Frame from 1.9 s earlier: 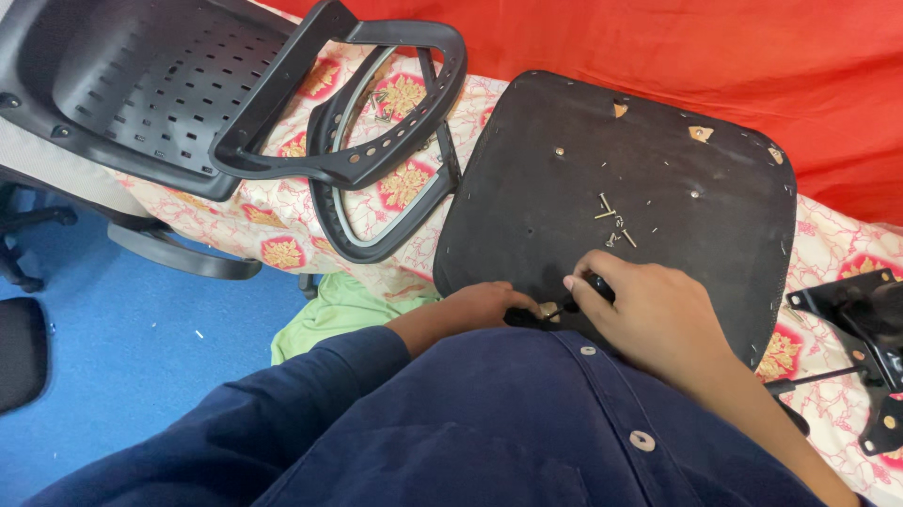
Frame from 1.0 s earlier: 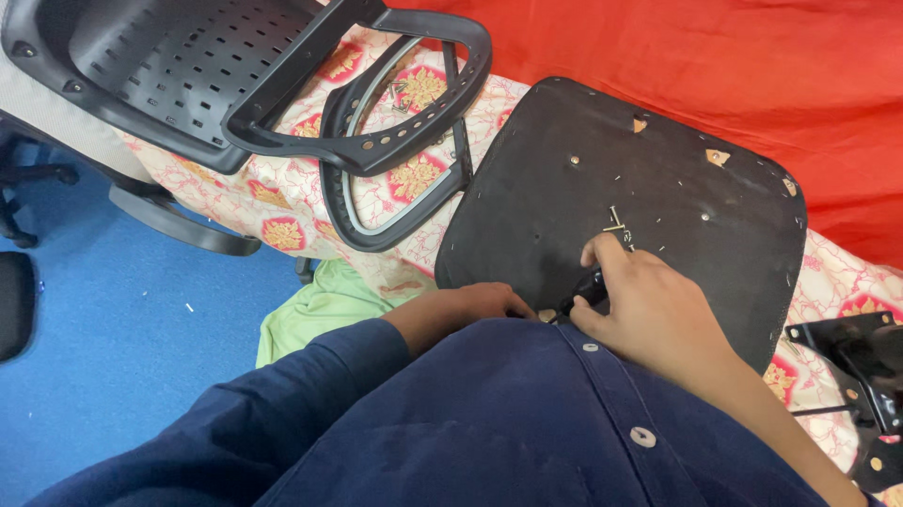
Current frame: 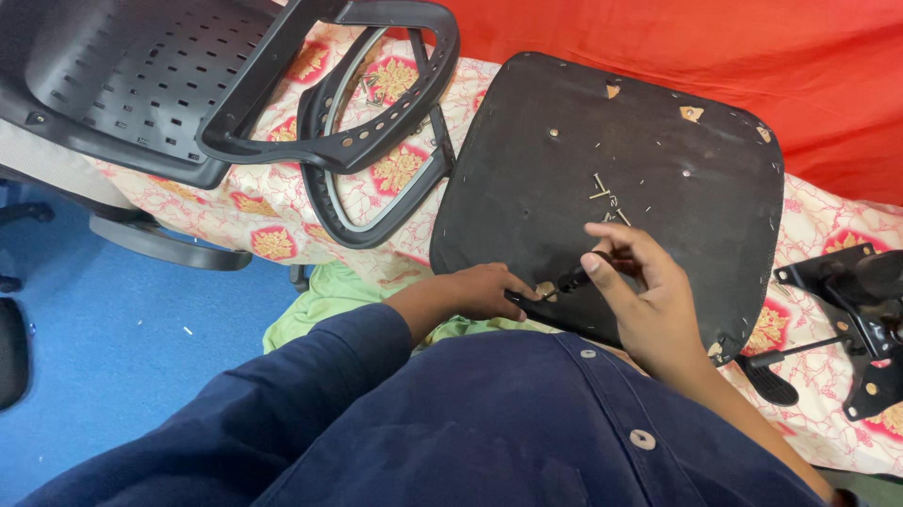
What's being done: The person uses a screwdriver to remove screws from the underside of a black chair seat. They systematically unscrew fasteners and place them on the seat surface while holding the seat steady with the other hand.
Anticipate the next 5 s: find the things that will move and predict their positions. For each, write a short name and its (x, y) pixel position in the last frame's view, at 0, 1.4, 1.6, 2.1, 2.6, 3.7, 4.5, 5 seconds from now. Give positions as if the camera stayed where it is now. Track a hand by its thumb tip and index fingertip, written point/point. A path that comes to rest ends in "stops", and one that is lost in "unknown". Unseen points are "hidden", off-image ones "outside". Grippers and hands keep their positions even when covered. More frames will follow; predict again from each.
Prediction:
black-handled screwdriver: (578, 277) (569, 280) (565, 276) (572, 278) (599, 275) (761, 301) (764, 307) (763, 308)
long silver screw: (539, 301) (539, 304) (542, 304) (547, 302) hidden (563, 298) stops
left hand: (523, 321)/(535, 302) (521, 319)/(533, 301) (522, 318)/(535, 301) (526, 318)/(536, 301) (529, 303)/(540, 296) (562, 301)/(562, 295) (570, 297)/(565, 285) (556, 297)/(571, 295)
right hand: (588, 260)/(587, 235) (583, 239)/(578, 251) (581, 238)/(556, 263) (583, 241)/(581, 249) (588, 273)/(574, 261) (815, 298)/(792, 284) (832, 311)/(802, 301) (831, 314)/(802, 302)

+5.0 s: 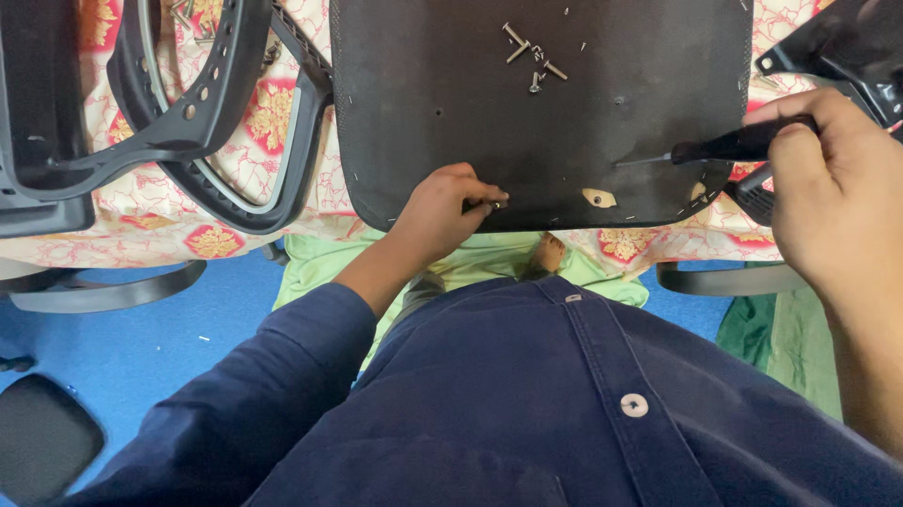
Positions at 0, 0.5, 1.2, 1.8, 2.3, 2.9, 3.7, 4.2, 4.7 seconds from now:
black-handled screwdriver: (713, 148) (715, 149) (713, 148) (704, 148) (692, 146) outside outside outside outside
long silver screw: (498, 206) (502, 206) (498, 205) (492, 145) (486, 88) (467, 156) stops
left hand: (488, 209)/(504, 199) (494, 211)/(498, 205) (500, 211)/(493, 207) (505, 179)/(489, 177) (491, 138)/(481, 107) (448, 176)/(421, 98) stops
right hand: (796, 128)/(759, 123) (797, 123)/(762, 117) (795, 127)/(764, 118) (769, 132)/(744, 121) (723, 124)/(717, 117) outside outside outside outside

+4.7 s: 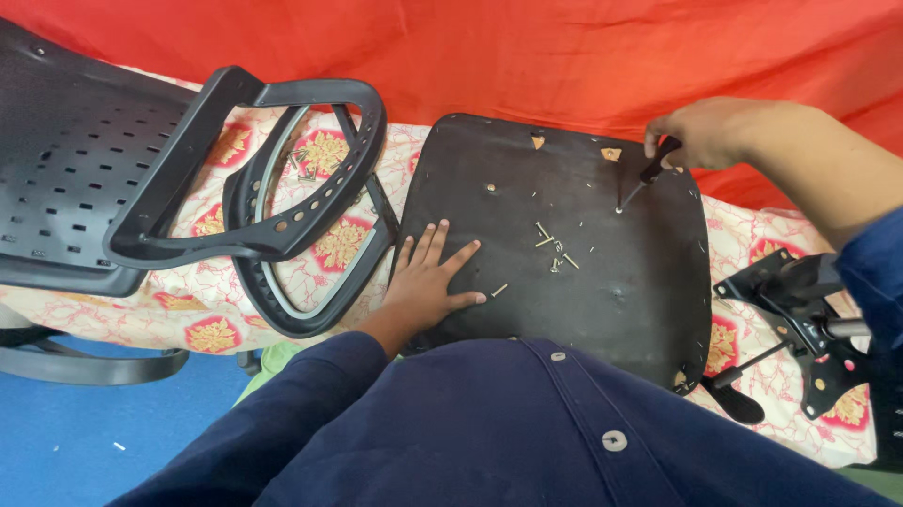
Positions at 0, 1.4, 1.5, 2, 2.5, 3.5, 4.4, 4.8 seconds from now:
black-handled screwdriver: (650, 172) (655, 177) (655, 172) (668, 171) (668, 174) (659, 156) stops
right hand: (669, 166)/(660, 154) (662, 170)/(675, 156) (664, 161)/(678, 150) (676, 134)/(695, 146) (678, 146)/(710, 144) (657, 127)/(691, 123) (684, 94)/(686, 104) (715, 95)/(688, 109)

